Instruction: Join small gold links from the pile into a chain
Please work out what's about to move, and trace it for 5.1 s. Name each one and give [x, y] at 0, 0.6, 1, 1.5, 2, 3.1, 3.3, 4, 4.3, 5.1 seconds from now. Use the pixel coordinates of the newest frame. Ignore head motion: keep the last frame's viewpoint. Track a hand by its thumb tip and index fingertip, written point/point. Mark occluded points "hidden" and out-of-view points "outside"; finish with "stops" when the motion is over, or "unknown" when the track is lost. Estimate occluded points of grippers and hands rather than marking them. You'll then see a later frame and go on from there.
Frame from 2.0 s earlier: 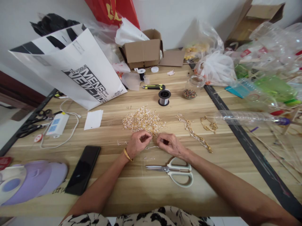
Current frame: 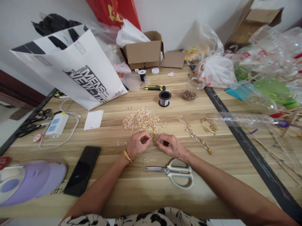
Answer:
left hand: [150, 139]/[150, 141] [150, 138]/[150, 141] [151, 139]/[151, 141] [154, 140]/[154, 142] [155, 141]/[156, 142] [154, 138]/[153, 141] [154, 138]/[153, 141] [156, 140]/[155, 142] [157, 141]/[156, 143] [159, 145]/[156, 144]
right hand: [159, 144]/[160, 148] [159, 145]/[160, 148] [159, 145]/[160, 148] [158, 144]/[159, 147] [157, 143]/[157, 146] [158, 139]/[155, 142] [159, 139]/[154, 140] [157, 142]/[155, 140] [156, 144]/[156, 145] [157, 142]/[157, 143]

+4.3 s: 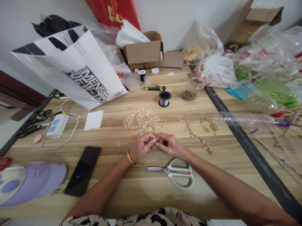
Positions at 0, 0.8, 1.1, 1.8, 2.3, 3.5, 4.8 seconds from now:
right hand: [156, 145]/[156, 145] [157, 142]/[157, 143] [157, 142]/[157, 143] [157, 142]/[157, 143] [157, 142]/[157, 143] [157, 142]/[158, 144] [160, 139]/[158, 139]

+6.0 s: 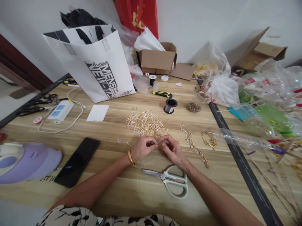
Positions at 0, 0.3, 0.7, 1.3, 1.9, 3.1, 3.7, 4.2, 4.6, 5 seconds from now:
right hand: [162, 144]/[160, 142] [161, 146]/[160, 144] [161, 143]/[160, 142] [160, 145]/[159, 141] [160, 144]/[158, 146] [159, 146]/[158, 147] [158, 148]/[158, 149] [158, 146]/[157, 144] [158, 146]/[158, 148] [158, 146]/[157, 148]

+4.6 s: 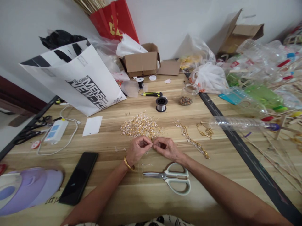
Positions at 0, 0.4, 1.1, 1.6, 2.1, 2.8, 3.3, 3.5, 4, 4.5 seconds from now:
left hand: [153, 146]/[151, 146] [151, 145]/[153, 145] [153, 144]/[153, 146] [153, 145]/[153, 145] [153, 144]/[153, 146] [153, 144]/[153, 145] [154, 144]/[152, 145] [154, 144]/[152, 145] [154, 143]/[152, 146] [148, 137]/[146, 140]
right hand: [154, 147]/[154, 149] [154, 147]/[154, 149] [154, 145]/[152, 143] [155, 143]/[154, 146] [155, 142]/[155, 145] [155, 144]/[153, 145] [155, 144]/[154, 145] [155, 144]/[155, 145] [155, 145]/[158, 146] [155, 147]/[158, 148]

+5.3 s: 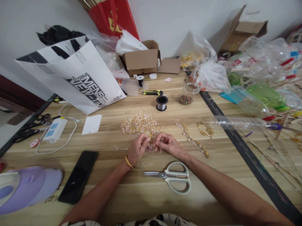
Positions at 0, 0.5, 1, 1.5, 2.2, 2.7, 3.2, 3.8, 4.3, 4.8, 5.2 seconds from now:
left hand: [151, 139]/[149, 143] [154, 142]/[151, 146] [153, 140]/[152, 145] [157, 146]/[155, 148] [153, 142]/[151, 145] [152, 143]/[150, 143] [150, 141]/[149, 141] [149, 139]/[147, 140] [151, 140]/[149, 140] [154, 146]/[154, 146] [154, 146]/[153, 147]
right hand: [155, 144]/[157, 144] [153, 147]/[152, 147] [155, 143]/[155, 145] [155, 142]/[155, 144] [154, 145]/[153, 146] [154, 145]/[153, 146] [154, 144]/[154, 145] [155, 144]/[154, 145] [156, 143]/[155, 144] [155, 145]/[154, 146] [156, 146]/[152, 142]

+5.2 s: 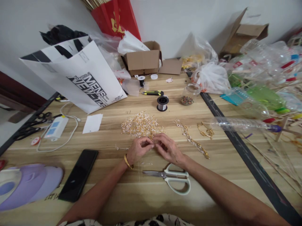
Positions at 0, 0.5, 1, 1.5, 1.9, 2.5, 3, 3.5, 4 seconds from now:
right hand: [156, 146]/[152, 141] [155, 146]/[154, 138] [155, 146]/[155, 147] [155, 146]/[154, 147] stops

